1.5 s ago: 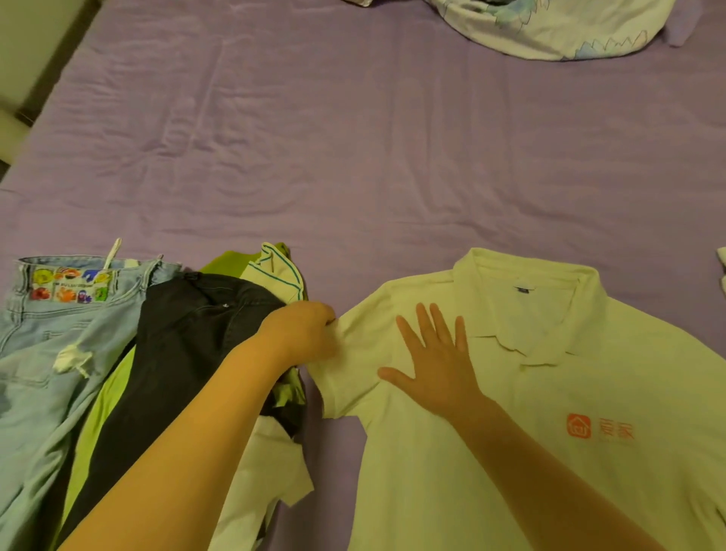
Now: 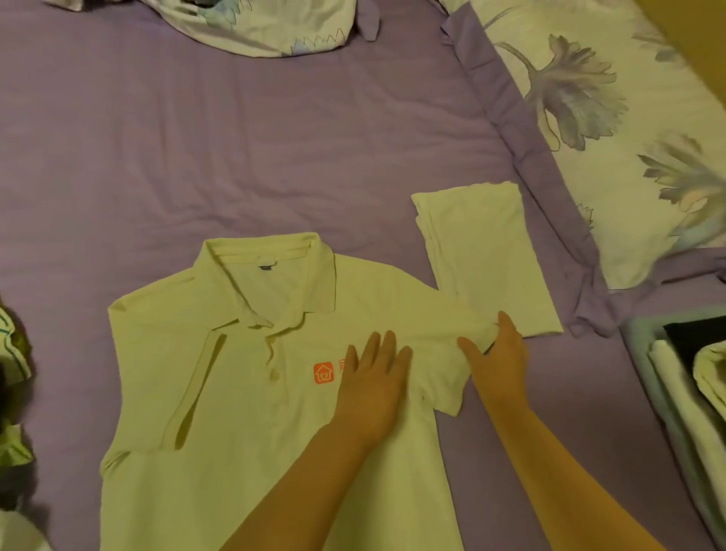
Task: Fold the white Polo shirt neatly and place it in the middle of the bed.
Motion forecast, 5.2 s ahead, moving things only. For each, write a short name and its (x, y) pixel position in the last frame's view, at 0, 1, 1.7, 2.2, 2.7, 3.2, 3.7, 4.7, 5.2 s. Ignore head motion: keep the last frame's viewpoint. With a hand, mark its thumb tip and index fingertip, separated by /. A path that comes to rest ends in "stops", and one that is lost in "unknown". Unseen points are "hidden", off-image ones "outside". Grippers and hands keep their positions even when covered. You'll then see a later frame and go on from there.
white polo shirt with orange logo: (278, 454) (284, 449) (285, 486) (279, 548) outside outside outside (274, 408) (277, 353)
left hand: (389, 374)/(400, 335) (318, 322)/(334, 318) (294, 517)/(302, 468) outside outside outside outside (93, 343)/(89, 371) (120, 282)/(100, 267)
right hand: (458, 339)/(492, 316) (362, 369)/(352, 331) (402, 435)/(396, 394) outside outside outside outside (336, 326)/(343, 336) (321, 255)/(325, 243)

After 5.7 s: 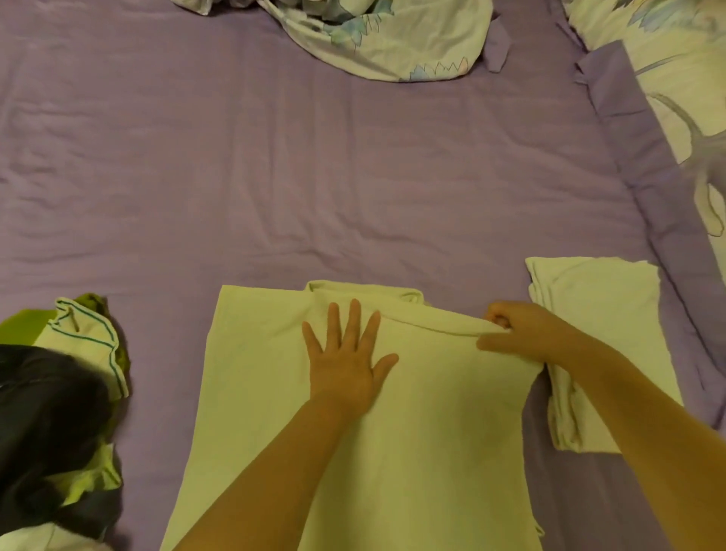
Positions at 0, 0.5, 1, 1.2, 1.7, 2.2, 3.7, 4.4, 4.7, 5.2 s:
white polo shirt with orange logo: (369, 426) (356, 420) (349, 427) (304, 420) (286, 412) (298, 406) (301, 543) (310, 516) (311, 535) (419, 531)
left hand: (391, 352)/(372, 309) (462, 397)/(452, 349) (427, 359)/(437, 347) (306, 325)/(366, 330) (180, 376)/(210, 373) (230, 483)/(216, 459) outside/(174, 524) outside/(282, 494) outside/(224, 511) outside/(320, 524)
right hand: (476, 341)/(490, 332) (487, 399)/(514, 379) (439, 420)/(456, 352) (330, 407)/(348, 329) (202, 456)/(224, 384) (315, 493)/(362, 438) (341, 519)/(358, 472) (283, 506)/(287, 436) (300, 523)/(291, 455) (443, 550)/(438, 511)

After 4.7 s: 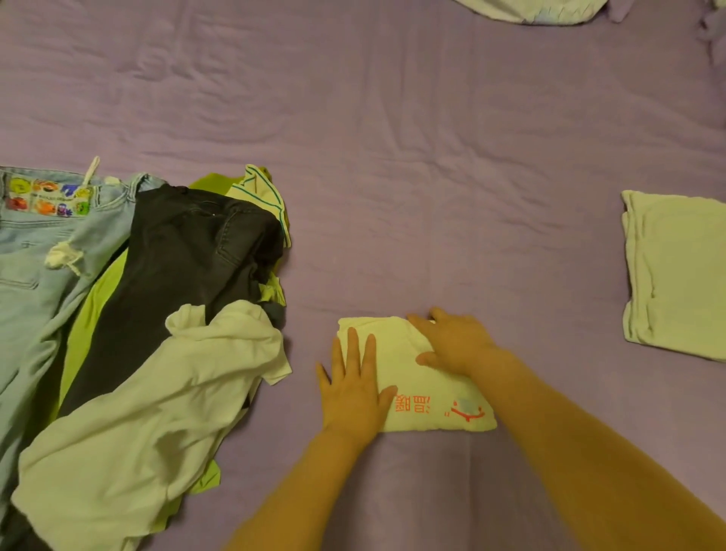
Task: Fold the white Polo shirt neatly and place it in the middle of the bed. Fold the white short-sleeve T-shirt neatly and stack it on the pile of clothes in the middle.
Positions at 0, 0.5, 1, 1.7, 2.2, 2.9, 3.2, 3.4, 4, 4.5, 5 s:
white polo shirt with orange logo: (411, 375) (532, 379) outside outside outside outside stops
white short-sleeve T-shirt: (153, 426) (153, 426) (153, 426) (153, 426) (153, 426) (153, 426) (153, 426) (153, 426) (153, 426) (190, 407) (215, 391)
left hand: (393, 378)/(361, 332) (483, 363)/(433, 353) (720, 263)/(710, 257) (715, 290)/(693, 248) (698, 294)/(674, 287) (574, 530)/(550, 526) outside outside outside (153, 403)/(151, 367) (145, 365)/(150, 369)
right hand: (415, 353)/(407, 310) (542, 363)/(536, 345) outside outside (716, 306)/(698, 296) (636, 508)/(600, 465) outside outside outside (223, 354)/(241, 339) (227, 318)/(224, 321)

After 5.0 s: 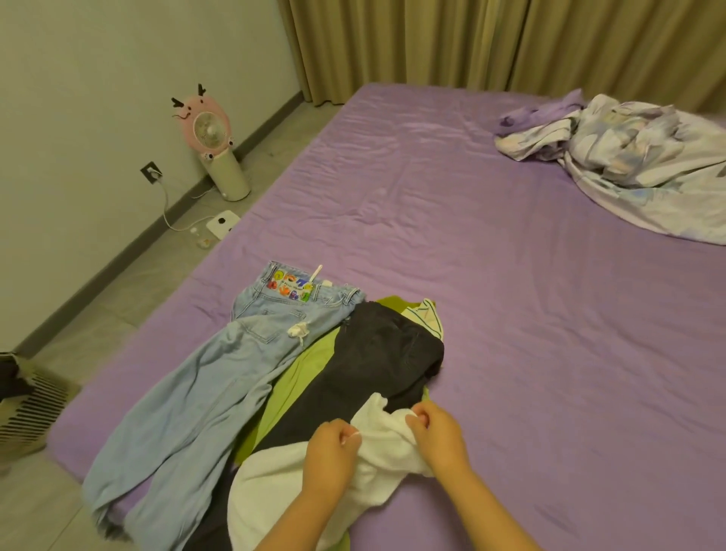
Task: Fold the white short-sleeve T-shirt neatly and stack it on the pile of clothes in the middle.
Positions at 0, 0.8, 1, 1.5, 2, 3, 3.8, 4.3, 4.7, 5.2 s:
white short-sleeve T-shirt: (340, 466) (430, 280) (440, 319) (586, 429) (550, 433) outside outside outside outside outside
left hand: (354, 433)/(356, 437) (263, 229)/(267, 248) (350, 199)/(341, 217) unknown
right hand: (410, 417)/(409, 419) outside unknown

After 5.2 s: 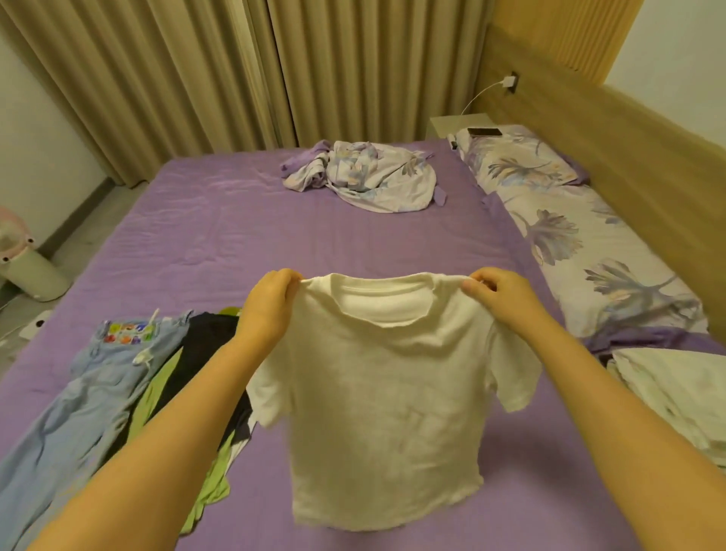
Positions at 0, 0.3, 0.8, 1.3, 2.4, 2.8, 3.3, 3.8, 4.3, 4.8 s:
white short-sleeve T-shirt: (388, 398) (372, 411) (377, 387) (374, 360) (376, 355) (374, 360) (376, 356) (374, 355) (375, 358) (372, 352)
left hand: (289, 281)/(297, 277) (316, 332)/(320, 334) (330, 320)/(332, 324) (324, 297)/(324, 298) (422, 336)/(415, 318) (433, 356)/(424, 327) (411, 321)/(415, 324) (412, 318)/(410, 320) (389, 330)/(388, 325) (324, 316)/(320, 306)
right hand: (460, 280)/(466, 292) (430, 327)/(434, 335) (422, 319)/(422, 322) (415, 295)/(416, 298) (439, 325)/(444, 325) (442, 339)/(452, 329) (425, 330)/(425, 322) (431, 338)/(427, 331) (413, 346)/(414, 322) (354, 329)/(349, 319)

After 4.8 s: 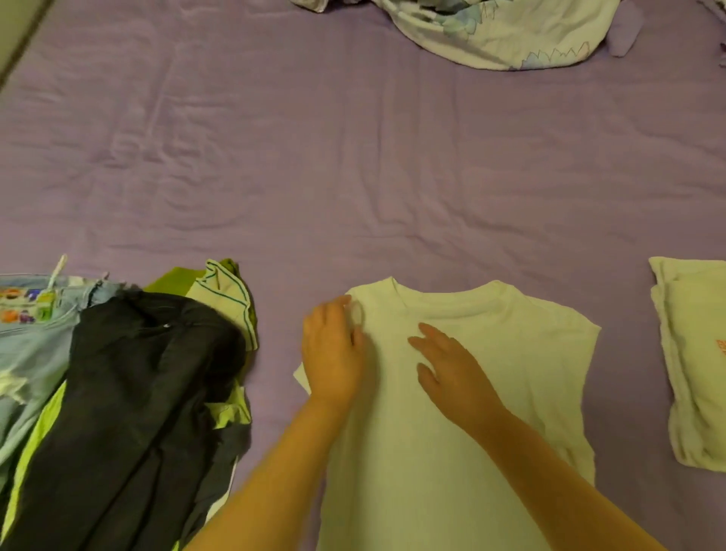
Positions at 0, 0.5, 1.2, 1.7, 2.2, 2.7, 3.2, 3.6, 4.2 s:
white short-sleeve T-shirt: (454, 432) (442, 429) (440, 438) (433, 445) (447, 470) (444, 502) (454, 542) (447, 547) outside
left hand: (353, 324)/(345, 296) (313, 339)/(294, 338) (290, 366)/(287, 366) (316, 340)/(330, 330) (349, 400)/(335, 359) (327, 498)/(317, 478) outside outside outside
right hand: (414, 358)/(404, 329) (328, 383)/(337, 332) (312, 392)/(347, 355) (375, 403)/(384, 363) (341, 413)/(344, 391) (365, 499)/(364, 450) outside outside outside

